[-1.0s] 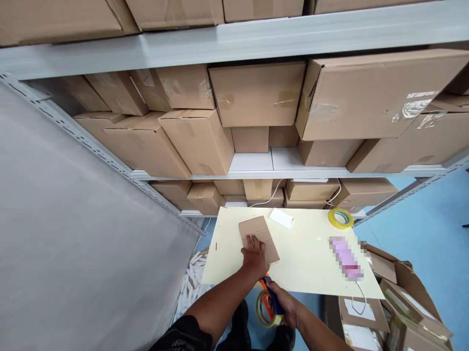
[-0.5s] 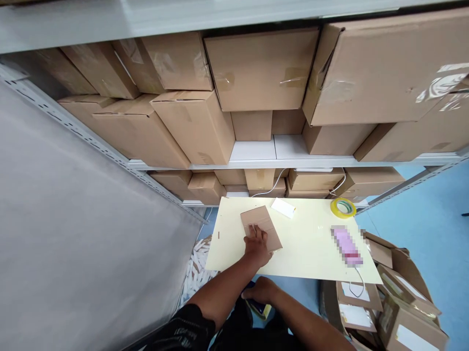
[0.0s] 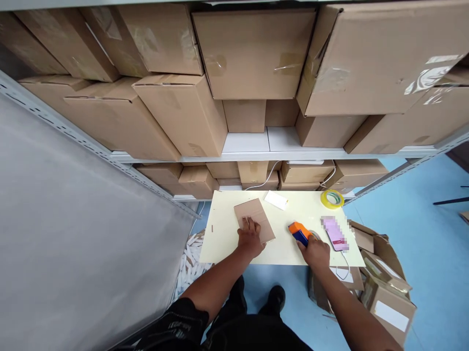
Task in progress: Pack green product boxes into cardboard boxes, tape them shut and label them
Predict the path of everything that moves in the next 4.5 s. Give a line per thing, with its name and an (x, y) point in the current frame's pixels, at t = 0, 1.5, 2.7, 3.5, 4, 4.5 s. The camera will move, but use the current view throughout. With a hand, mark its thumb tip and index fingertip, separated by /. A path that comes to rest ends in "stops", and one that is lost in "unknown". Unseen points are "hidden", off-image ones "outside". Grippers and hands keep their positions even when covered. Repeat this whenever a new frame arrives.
small brown cardboard box: (254, 220) (255, 229) (253, 229) (256, 232) stops
orange and blue tape dispenser: (303, 235) (304, 229) (304, 229) (304, 229) (298, 224) (304, 227)
left hand: (266, 243)/(257, 223) (242, 207)/(239, 215) (236, 233)/(234, 231) (221, 240)/(222, 234) (268, 202)/(266, 201) (271, 197)/(268, 194)
right hand: (300, 241)/(309, 239) (275, 214)/(272, 225) (278, 239)/(272, 225) (286, 245)/(287, 240) (305, 224)/(302, 225) (319, 216)/(315, 217)

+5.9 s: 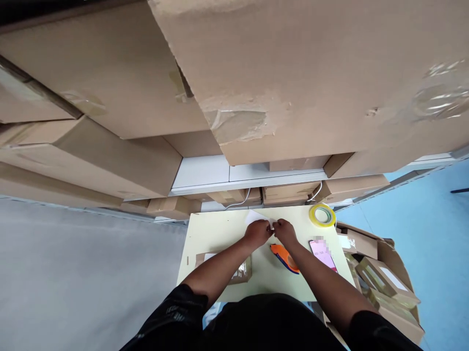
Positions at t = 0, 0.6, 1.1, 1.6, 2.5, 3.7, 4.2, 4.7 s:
white adhesive label: (258, 218) (277, 232) (280, 235) (307, 240) (202, 307) (195, 305) (204, 314) (189, 336)
left hand: (273, 231)/(270, 232) (263, 228)/(270, 220) (262, 230)/(273, 220) (270, 232)/(271, 222) (158, 324)/(180, 309) (164, 340)/(181, 318) (143, 334)/(164, 320) (138, 335)/(154, 319)
right hand: (273, 224)/(275, 229) (283, 230)/(287, 235) (288, 232)/(293, 240) (310, 247)/(314, 257) (210, 348)/(220, 320) (203, 344)/(213, 317) (190, 327)/(201, 304) (188, 324)/(196, 306)

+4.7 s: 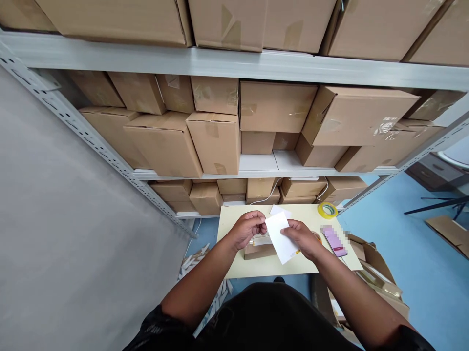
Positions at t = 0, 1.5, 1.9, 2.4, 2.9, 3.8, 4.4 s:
white adhesive label: (281, 237) (269, 248) (257, 237) (255, 229) (267, 242) (270, 239) (266, 238)
left hand: (266, 219)/(264, 222) (264, 233)/(265, 235) (232, 257)/(232, 259) (178, 302)/(176, 311) (221, 261)/(223, 265) (263, 242)/(259, 249) (255, 239)/(251, 250)
right hand: (280, 230)/(276, 229) (267, 232)/(266, 238) (267, 230)/(267, 234) (259, 227)/(261, 230) (270, 238)/(270, 241) (283, 239)/(280, 244) (278, 241)/(281, 247)

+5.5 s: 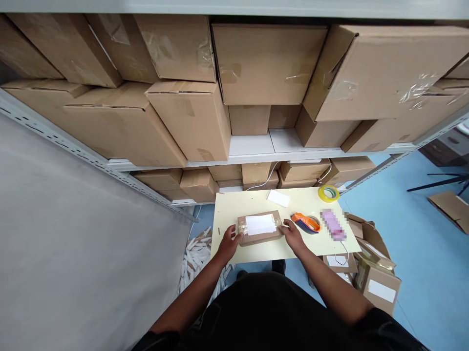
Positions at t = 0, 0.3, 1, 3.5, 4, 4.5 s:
small brown cardboard box: (259, 228) (259, 225) (280, 208) hidden hidden hidden
white adhesive label: (259, 224) (260, 221) (283, 208) hidden hidden hidden
left hand: (241, 233)/(238, 227) (247, 237)/(242, 223) (264, 218)/(260, 199) (317, 244)/(309, 237) outside/(229, 350) outside
right hand: (280, 225)/(282, 222) (277, 230)/(279, 220) (304, 227)/(308, 213) unknown

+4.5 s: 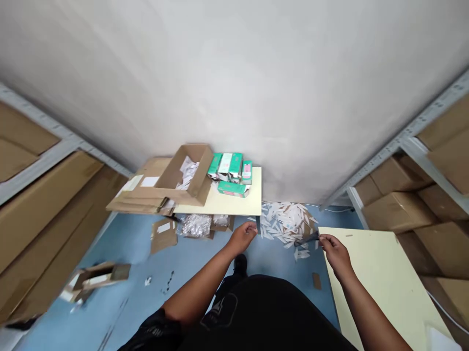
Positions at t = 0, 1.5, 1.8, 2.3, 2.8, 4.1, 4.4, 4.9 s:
green product box: (233, 189) (225, 183) (228, 182) (220, 179) (221, 192) outside (420, 330) (436, 337)
left hand: (257, 231)/(257, 227) (219, 188)/(216, 188) (223, 187)/(219, 190) (213, 187)/(218, 187) (214, 198)/(226, 196) (353, 283)/(340, 282) (370, 273)/(360, 270) (425, 324)/(420, 320)
right hand: (321, 237)/(318, 236) (244, 191)/(248, 193) (239, 187)/(242, 190) (231, 176)/(241, 168) (223, 197)/(235, 192) (398, 349)/outside (397, 319)/(413, 342) (401, 327)/(417, 341)

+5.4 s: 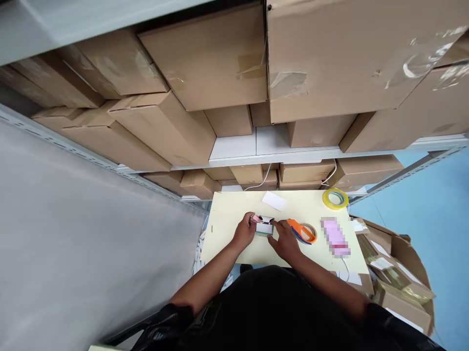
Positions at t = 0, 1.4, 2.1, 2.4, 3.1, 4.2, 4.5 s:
green product box: (263, 227) (264, 229) (265, 230) (265, 237) (259, 231) stops
pink bottle: hidden (265, 225) (265, 220) (245, 219) (244, 235) (290, 274) (285, 276)
left hand: (257, 222)/(258, 217) (260, 233)/(266, 221) (263, 228)/(268, 214) (234, 209)/(238, 189) (223, 225)/(238, 217) (288, 306)/(285, 267) (264, 288)/(294, 283)
right hand: (271, 235)/(270, 222) (270, 227)/(270, 215) (264, 235)/(266, 216) (266, 234)/(268, 213) (237, 251)/(249, 231) (305, 270)/(291, 242) (293, 272)/(282, 250)

